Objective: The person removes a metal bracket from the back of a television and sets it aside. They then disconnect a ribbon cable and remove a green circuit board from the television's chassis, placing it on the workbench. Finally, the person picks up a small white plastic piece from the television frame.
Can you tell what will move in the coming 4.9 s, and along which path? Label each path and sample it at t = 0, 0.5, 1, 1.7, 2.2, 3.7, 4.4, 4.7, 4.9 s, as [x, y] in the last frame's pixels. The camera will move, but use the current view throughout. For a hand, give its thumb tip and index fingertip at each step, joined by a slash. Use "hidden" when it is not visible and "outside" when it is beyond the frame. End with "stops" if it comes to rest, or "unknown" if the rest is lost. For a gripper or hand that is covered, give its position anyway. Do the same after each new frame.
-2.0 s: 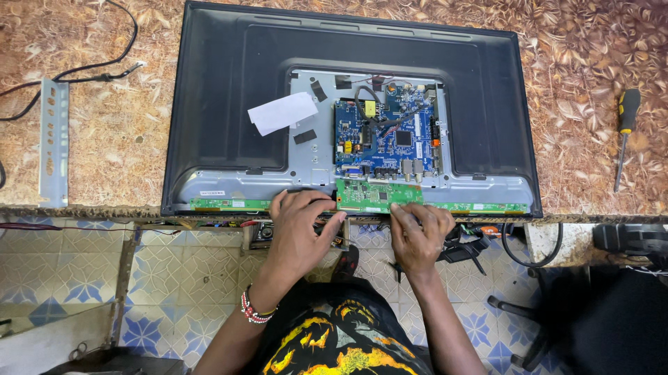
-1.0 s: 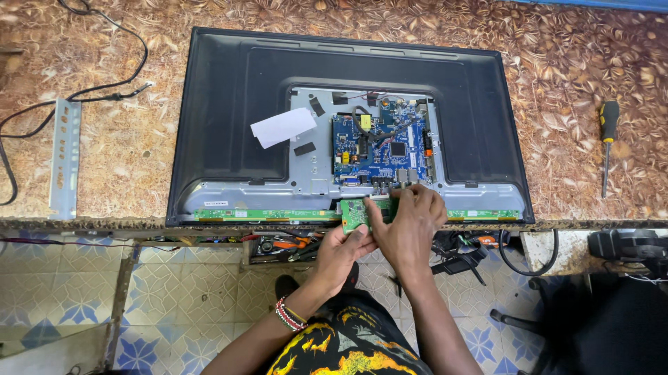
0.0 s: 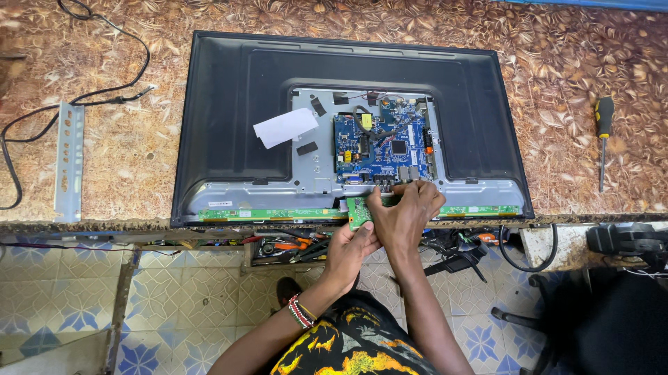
small green circuit board: [384, 213] [383, 212] [382, 212] [380, 213] [378, 214] [379, 213] [387, 226] [325, 209] [187, 164]
left hand: [374, 220]/[382, 223] [373, 221]/[382, 219] [372, 222]/[380, 223] [369, 220]/[377, 222] [364, 224]/[372, 224] [359, 222]/[368, 224] [367, 233]/[374, 232] [296, 223]/[307, 216] [161, 200]/[167, 186]
right hand: [379, 195]/[394, 196] [372, 193]/[399, 193] [374, 196]/[393, 198] [371, 195]/[391, 196] [384, 201]/[391, 198] [389, 195]/[387, 199] [409, 224]/[405, 228] [414, 232]/[393, 227] [408, 228]/[389, 228]

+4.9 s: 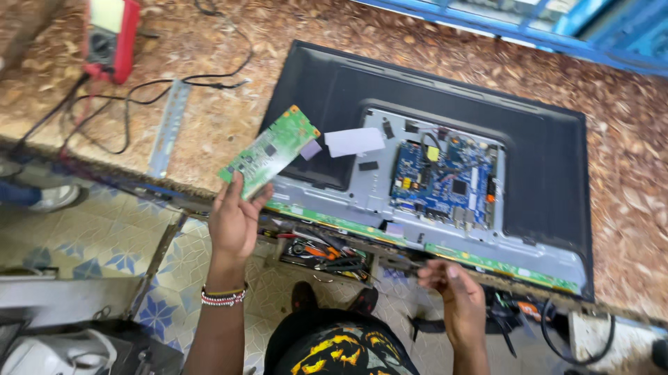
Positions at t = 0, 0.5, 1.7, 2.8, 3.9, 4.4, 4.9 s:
small green circuit board: [269, 152] [211, 124] [203, 127] stops
left hand: [238, 177]/[243, 166] [195, 143]/[192, 138] [270, 222]/[280, 224] [249, 200]/[247, 192] [268, 201]/[266, 203] [252, 205]/[252, 197] [258, 202]/[255, 223]
right hand: [451, 269]/[430, 264] [425, 263]/[412, 266] [411, 276]/[407, 298] [405, 268]/[400, 283] unknown

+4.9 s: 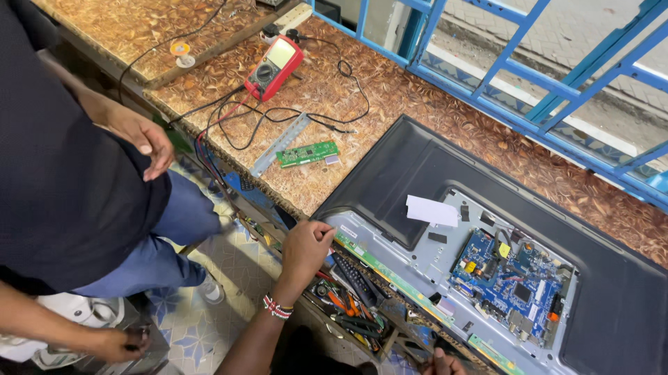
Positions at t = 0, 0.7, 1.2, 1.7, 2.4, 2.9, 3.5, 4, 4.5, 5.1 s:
left hand: [335, 231]/[326, 248] [342, 221]/[335, 237] [332, 228]/[343, 226] [336, 225]/[343, 226] [334, 240]/[336, 230] [343, 229]/[335, 238] [350, 224]/[343, 237] [350, 213]/[341, 227] [336, 231]/[341, 225] [341, 229]/[335, 235]
right hand: [436, 349]/[431, 365] [441, 355]/[430, 366] [453, 363]/[444, 372] [457, 354]/[443, 364] [440, 342]/[430, 366] [424, 351]/[418, 369] [430, 363]/outside [430, 363]/outside stops

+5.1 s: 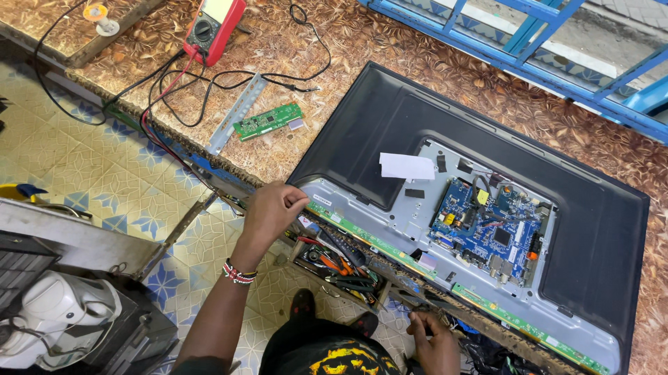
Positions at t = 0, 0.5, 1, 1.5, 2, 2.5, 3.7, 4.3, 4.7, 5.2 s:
left hand: [309, 199]/[304, 206] [317, 186]/[310, 193] [297, 201]/[305, 195] [308, 194]/[310, 193] [315, 192]/[310, 185] [333, 220]/[330, 217] [325, 212]/[329, 212] [326, 206]/[329, 205] [331, 212]/[329, 210] [333, 214]/[329, 209]
right hand: [412, 315]/[407, 325] [413, 317]/[409, 322] [411, 317]/[409, 326] [411, 316]/[408, 327] [406, 316]/[404, 323] [407, 320]/[403, 323] [402, 319]/[400, 326] [403, 318]/[400, 325] [353, 280]/[356, 276] [334, 222]/[344, 219]

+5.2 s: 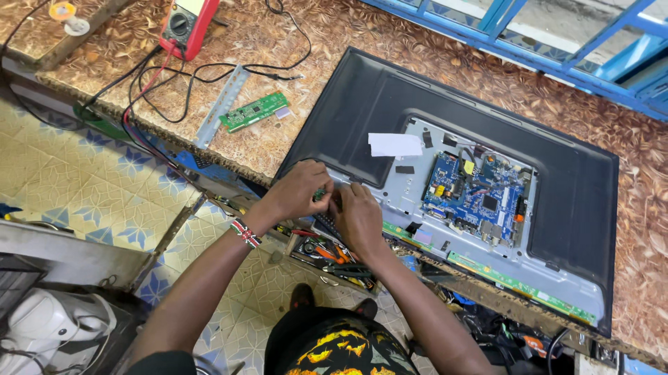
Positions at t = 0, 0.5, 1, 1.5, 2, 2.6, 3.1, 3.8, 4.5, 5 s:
left hand: [329, 198]/[325, 194] [328, 193]/[326, 193] [322, 200]/[324, 192] [322, 203]/[321, 195] [322, 201]/[321, 195] [322, 201]/[319, 195] [328, 197]/[319, 196] [330, 191]/[321, 195] [352, 199]/[348, 201] [413, 311]/[410, 319]
right hand: [331, 207]/[340, 202] [329, 203]/[337, 201] [330, 201]/[338, 198] [331, 202]/[340, 198] [334, 198]/[343, 194] [341, 189]/[340, 190] [339, 187]/[340, 189] [350, 196]/[347, 198] [430, 288]/[421, 292] [436, 268]/[441, 253]

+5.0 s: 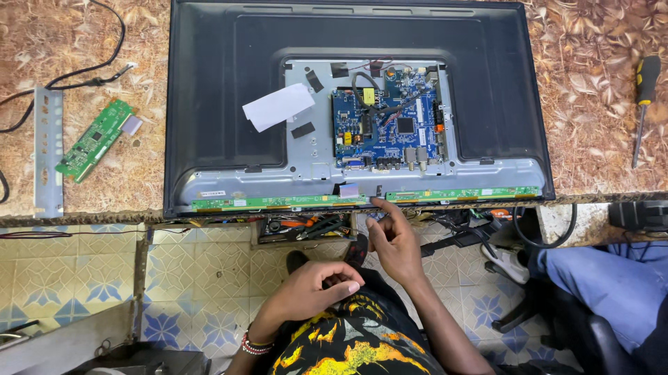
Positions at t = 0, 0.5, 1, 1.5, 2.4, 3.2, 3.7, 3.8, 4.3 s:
left hand: [357, 284]/[362, 287] [346, 269]/[353, 273] [347, 268]/[354, 271] [414, 249]/[388, 192] [404, 243]/[388, 201] [406, 241]/[388, 202] [406, 240]/[387, 200] [410, 239]/[389, 199] [393, 234]/[379, 199]
right hand: [370, 222]/[372, 201] [368, 216]/[366, 203] [413, 217]/[411, 207] [449, 232]/[439, 227] [447, 197]/[446, 187] [443, 197]/[442, 197] [440, 198]/[431, 189] [446, 201]/[436, 190] [439, 193]/[439, 190]

